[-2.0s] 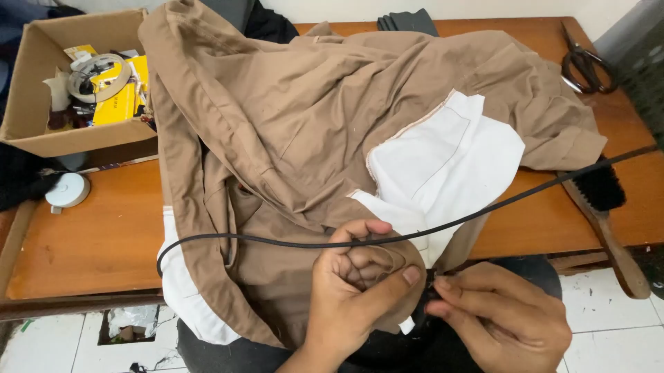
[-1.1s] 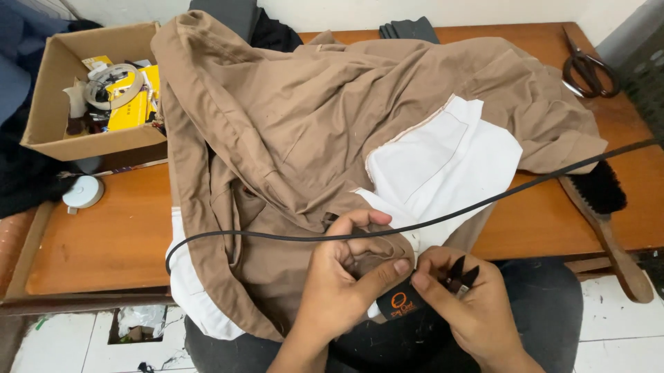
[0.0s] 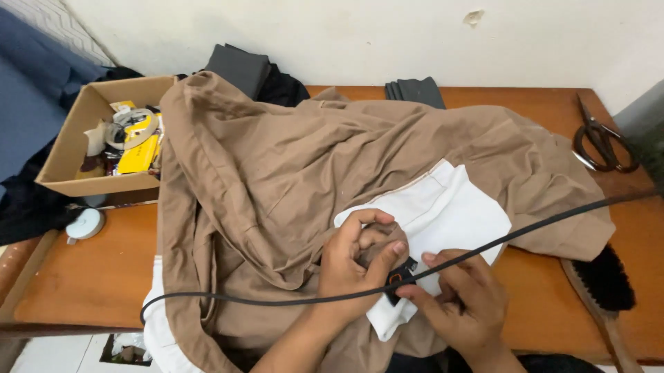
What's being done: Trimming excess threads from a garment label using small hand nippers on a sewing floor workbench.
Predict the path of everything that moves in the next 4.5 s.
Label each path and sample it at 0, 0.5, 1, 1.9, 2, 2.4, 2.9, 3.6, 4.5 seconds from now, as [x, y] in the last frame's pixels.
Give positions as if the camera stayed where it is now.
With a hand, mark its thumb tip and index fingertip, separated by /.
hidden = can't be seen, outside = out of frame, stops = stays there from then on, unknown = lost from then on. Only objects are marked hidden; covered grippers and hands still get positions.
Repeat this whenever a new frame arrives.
small black thread nippers: [456, 303] [457, 298] [456, 296] [462, 279] [453, 285] [454, 292] [453, 294] [458, 285] [454, 293]
left hand: [399, 242]/[390, 224] [405, 241]/[391, 223] [397, 236]/[390, 221] [398, 275]/[414, 233] [404, 271]/[415, 233] [405, 270]/[413, 233] [412, 267]/[411, 233] [403, 263]/[411, 230] [394, 256]/[408, 228]
right hand: [403, 288]/[428, 264] [410, 283]/[427, 280] [421, 281]/[433, 288] [431, 269]/[420, 261] [419, 274]/[413, 262] [423, 267]/[421, 270] [426, 267]/[419, 277] [431, 269]/[429, 268] [413, 280]/[423, 278]

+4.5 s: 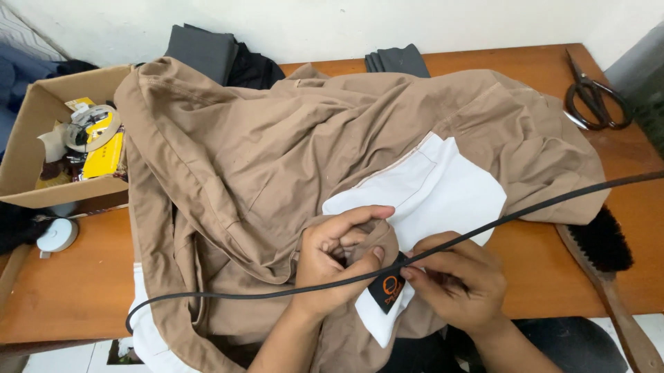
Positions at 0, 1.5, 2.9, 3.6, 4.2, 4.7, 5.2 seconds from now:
tan trousers with white pockets: [313, 190] [305, 196] [288, 196] [289, 198] [291, 203] [294, 203] [305, 195]
small black thread nippers: [448, 280] [508, 242] [434, 273] [440, 293] [450, 312] [529, 234] [464, 267]
left hand: [380, 247]/[393, 215] [360, 314]/[332, 227] [351, 269]/[330, 173] [359, 276]/[351, 185] [376, 334]/[347, 197] [367, 257]/[346, 202] [403, 285]/[387, 220]
right hand: [404, 268]/[414, 265] [508, 216]/[471, 223] [387, 251]/[370, 254] [391, 284]/[385, 278] [424, 290]/[408, 276] [551, 187]/[526, 204] [427, 257]/[394, 241]

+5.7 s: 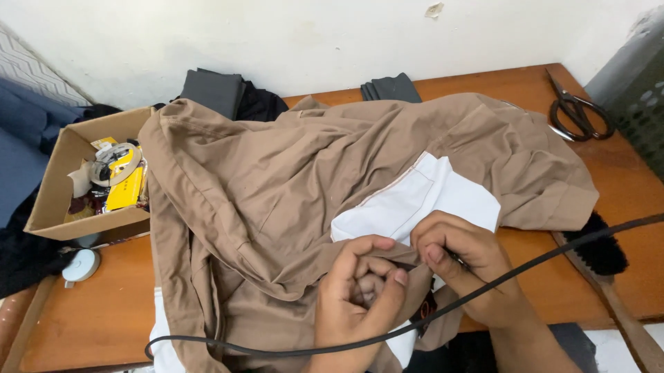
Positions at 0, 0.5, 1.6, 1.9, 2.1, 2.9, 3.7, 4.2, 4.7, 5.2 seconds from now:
small black thread nippers: [456, 259] [452, 260] [436, 247] [425, 243] [437, 253] [412, 262] [429, 258] [415, 263] [410, 268] [407, 266]
left hand: [401, 272]/[394, 246] [416, 291]/[406, 279] [383, 264]/[379, 261] [388, 262]/[388, 258] [389, 264]/[390, 256] [391, 267]/[395, 259] [399, 273]/[386, 269] [385, 275]/[383, 274] stops
right hand: [428, 246]/[425, 267] [424, 251]/[420, 272] [431, 240]/[410, 192] [429, 245]/[400, 230] [427, 262]/[416, 232] [408, 268]/[411, 251] [414, 262]/[409, 236] [403, 269]/[408, 247] [400, 273]/[403, 248] [397, 270]/[403, 247]

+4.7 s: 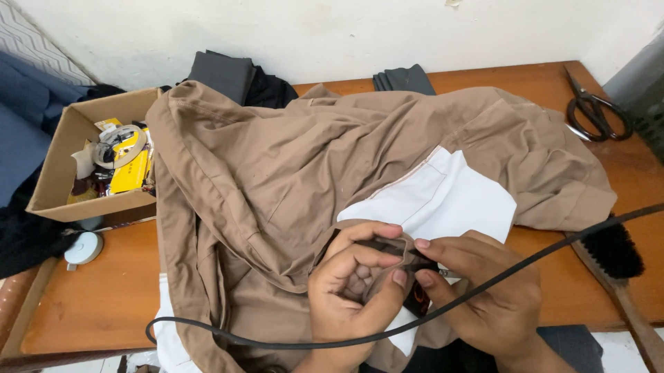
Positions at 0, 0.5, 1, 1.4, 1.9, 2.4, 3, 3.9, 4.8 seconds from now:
small black thread nippers: [432, 266] [428, 264] [432, 260] [420, 260] [414, 259] [418, 261] [414, 259] [411, 257] [440, 243]
left hand: [401, 269]/[399, 267] [405, 267]/[401, 269] [394, 263]/[392, 261] [399, 264]/[400, 258] [402, 262]/[404, 254] [393, 268]/[395, 264] [401, 264]/[403, 262] [401, 262]/[402, 256] [370, 232]/[382, 243]
right hand: [420, 271]/[425, 245] [417, 268]/[425, 244] [423, 267]/[433, 245] [417, 270]/[425, 246] [417, 267]/[422, 250] [418, 269]/[422, 251] [417, 267]/[425, 250] [415, 267]/[421, 252] [393, 269]/[428, 246]

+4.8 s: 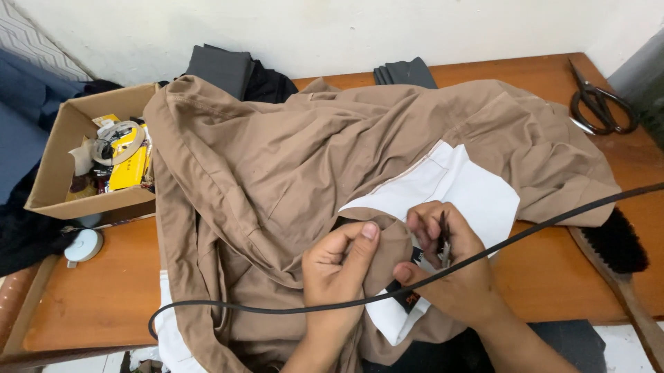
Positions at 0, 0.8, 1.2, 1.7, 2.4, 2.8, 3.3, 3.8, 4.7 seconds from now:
small black thread nippers: [443, 238] [498, 207] [481, 225] [486, 224] [496, 230] [535, 209] [531, 205] [522, 232] [443, 348]
left hand: [372, 228]/[384, 238] [371, 276]/[374, 266] [359, 263]/[360, 257] [397, 275]/[404, 269] [402, 275]/[395, 254] [368, 314]/[381, 248] [367, 293]/[386, 252] [374, 278]/[398, 252] [361, 259]/[371, 218]
right hand: [395, 264]/[430, 241] [454, 196]/[491, 210] [442, 230]/[472, 231] [432, 225]/[476, 228] [429, 234]/[472, 228] [463, 205]/[512, 212] [468, 205]/[518, 208] [454, 216]/[497, 179] [385, 292]/[425, 314]

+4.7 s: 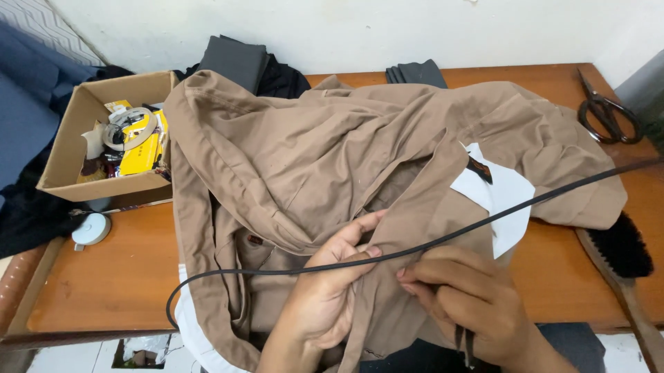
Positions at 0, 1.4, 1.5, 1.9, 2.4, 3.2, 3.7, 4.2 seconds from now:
small black thread nippers: [464, 337] [409, 279] [408, 277] [406, 273] [412, 274] [406, 275] [430, 315] [478, 305]
right hand: [406, 281]/[445, 304] [408, 294]/[413, 275] [406, 291]/[413, 276] [406, 287]/[415, 275] [410, 286]/[421, 275] [403, 288]/[419, 278] [380, 319]/[398, 260] [424, 305]/[436, 306]

